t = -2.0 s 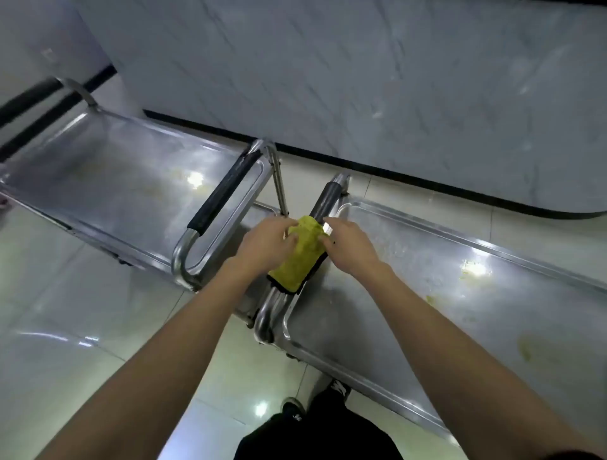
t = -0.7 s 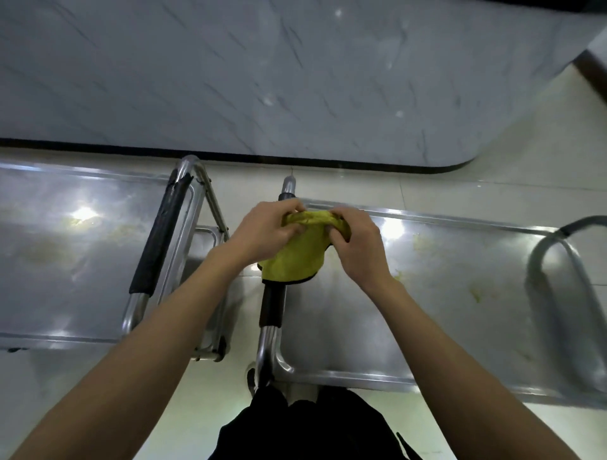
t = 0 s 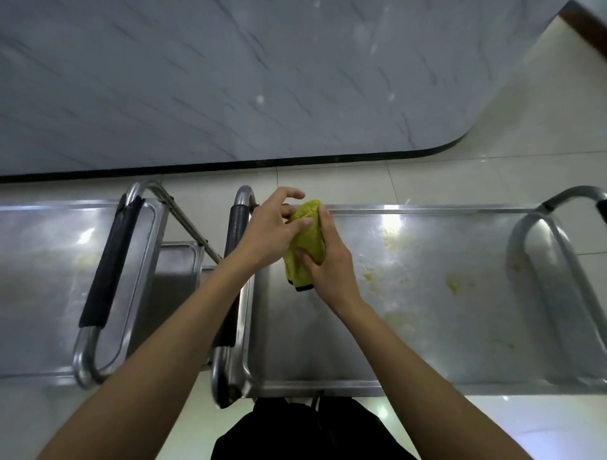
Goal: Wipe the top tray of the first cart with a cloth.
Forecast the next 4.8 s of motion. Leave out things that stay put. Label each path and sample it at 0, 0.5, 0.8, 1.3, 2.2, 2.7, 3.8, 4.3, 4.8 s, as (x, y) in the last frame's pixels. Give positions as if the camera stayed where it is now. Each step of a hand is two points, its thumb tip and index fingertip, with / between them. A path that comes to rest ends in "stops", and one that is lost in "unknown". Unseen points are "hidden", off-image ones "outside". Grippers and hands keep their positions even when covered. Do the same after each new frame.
yellow cloth with black trim: (305, 245) (311, 260) (295, 236) (302, 237) (277, 225) (297, 228) (412, 237) (338, 250) (277, 247)
left hand: (311, 218)/(305, 195) (289, 248)/(288, 237) (277, 259)/(276, 248) (289, 260)/(285, 252) (273, 268)/(265, 251) (279, 269)/(272, 259) (345, 262)/(341, 252) (290, 285)/(283, 275) (276, 291)/(265, 273)
right hand: (300, 248)/(325, 203) (319, 265)/(314, 244) (301, 237)/(301, 216) (315, 246)/(305, 220) (269, 230)/(266, 214) (291, 234)/(289, 219) (406, 238)/(406, 222) (332, 257)/(329, 238) (272, 256)/(263, 240)

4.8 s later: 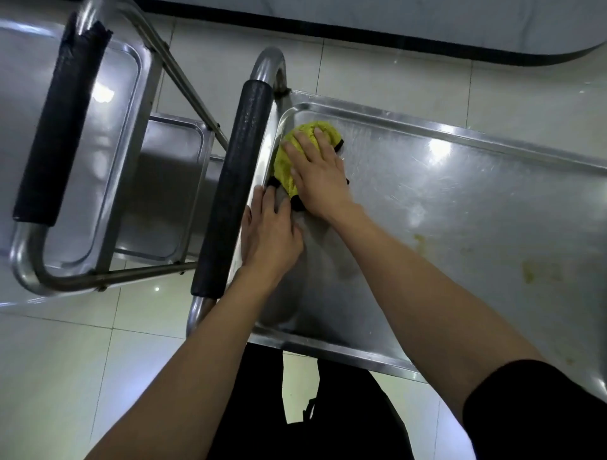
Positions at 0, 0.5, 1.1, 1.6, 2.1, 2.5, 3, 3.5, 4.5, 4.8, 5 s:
yellow cloth with black trim: (306, 159) (369, 181) (507, 225) (440, 220) (313, 194) (302, 204) (415, 233) (518, 269) (300, 222) (292, 224) (333, 240)
left hand: (293, 222)/(283, 192) (321, 221)/(314, 193) (402, 223)/(396, 206) (363, 232)/(356, 209) (285, 261)/(280, 244) (282, 270)/(278, 250) (363, 275)/(357, 257) (424, 282)/(422, 268) (284, 293)/(280, 280) (279, 298)/(273, 280) (286, 303)/(275, 276)
right hand: (296, 171)/(289, 143) (361, 191)/(360, 164) (494, 230)/(503, 204) (426, 231)/(431, 202) (305, 212)/(295, 182) (295, 217)/(282, 192) (403, 242)/(402, 215) (505, 274)/(509, 248) (288, 236)/(284, 212) (284, 238)/(279, 212) (322, 252)/(321, 225)

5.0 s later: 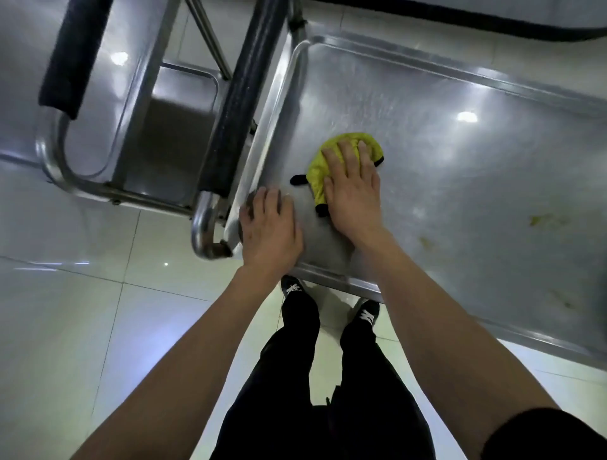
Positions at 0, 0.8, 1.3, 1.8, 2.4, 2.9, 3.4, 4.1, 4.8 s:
yellow cloth with black trim: (342, 168) (503, 244) (382, 236) (278, 206) (265, 236) (376, 271) (447, 294) (455, 277) (537, 134)
left hand: (292, 226)/(283, 201) (417, 263)/(414, 245) (303, 264)/(300, 250) (246, 281)/(252, 255) (228, 293)/(240, 269) (333, 295)/(336, 279) (402, 307)/(404, 297) (418, 250)/(417, 237) (476, 156)/(471, 138)
right hand: (331, 178)/(332, 153) (486, 253)/(493, 226) (369, 246)/(369, 220) (265, 218)/(262, 192) (253, 253)/(247, 229) (365, 286)/(362, 257) (424, 309)/(435, 275) (445, 287)/(446, 261) (530, 143)/(543, 108)

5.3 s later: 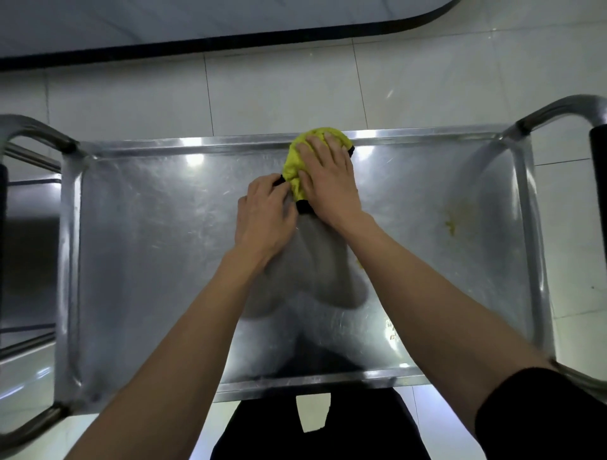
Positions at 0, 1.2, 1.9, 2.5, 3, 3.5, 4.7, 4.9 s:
yellow cloth with black trim: (316, 163) (505, 156) (369, 181) (385, 194) (512, 203) (492, 221) (430, 265) (496, 270)
left hand: (289, 202)/(287, 186) (375, 190)/(368, 177) (304, 216)/(308, 198) (318, 222)/(315, 203) (370, 224)/(366, 211) (366, 237)/(363, 218) (360, 286)/(356, 267) (415, 286)/(411, 268)
right hand: (305, 171)/(303, 146) (494, 158)/(500, 135) (356, 190)/(356, 167) (374, 204)/(372, 180) (501, 207)/(506, 182) (477, 224)/(481, 200) (419, 273)/(416, 248) (483, 275)/(487, 248)

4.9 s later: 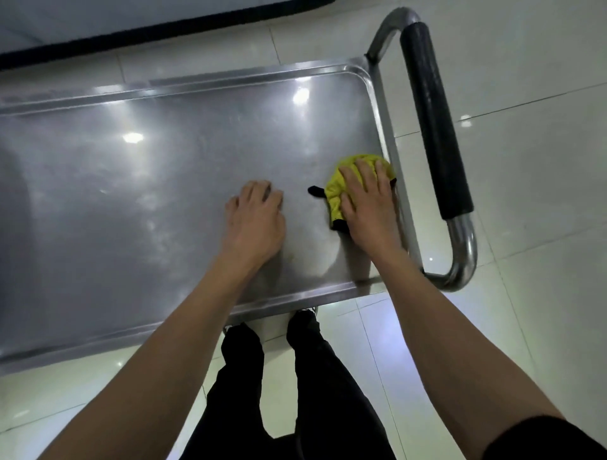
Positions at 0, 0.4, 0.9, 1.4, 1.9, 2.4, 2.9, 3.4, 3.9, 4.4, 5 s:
yellow cloth with black trim: (358, 188) (384, 194) (310, 226) (225, 266) (368, 254) (386, 266) (258, 306) (307, 307) (376, 294) (374, 271) (366, 171)
left hand: (276, 211)/(276, 197) (291, 215)/(290, 198) (203, 258)/(204, 244) (175, 285)/(182, 261) (282, 271)/(284, 259) (292, 278)/(296, 270) (191, 321)/(200, 305) (191, 326)/(198, 312) (295, 299)/(299, 286) (315, 247)/(316, 236) (314, 188)/(315, 164)
right hand: (347, 194)/(347, 169) (371, 200)/(372, 176) (299, 233)/(299, 210) (215, 281)/(206, 256) (359, 260)/(359, 235) (375, 274)/(375, 249) (241, 319)/(242, 291) (294, 310)/(303, 284) (359, 301)/(374, 273) (363, 280)/(361, 255) (354, 175)/(360, 152)

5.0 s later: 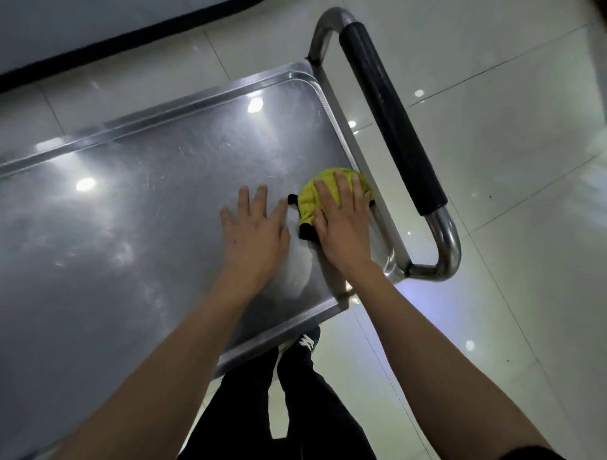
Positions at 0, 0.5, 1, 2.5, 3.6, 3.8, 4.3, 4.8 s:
yellow cloth with black trim: (332, 200) (282, 89) (303, 130) (288, 162) (303, 222) (319, 276) (323, 300) (269, 237)
left hand: (282, 228)/(279, 201) (278, 227)/(276, 201) (279, 221)/(272, 189) (248, 220)/(223, 183) (242, 230)/(208, 189) (242, 240)/(194, 195) (228, 235)/(179, 211) (196, 238)/(185, 218)
right hand: (320, 207)/(322, 181) (272, 94)/(266, 66) (294, 139)/(290, 113) (274, 170)/(274, 142) (291, 236)/(286, 210) (309, 292)/(301, 265) (311, 313)/(303, 286) (256, 251)/(250, 226)

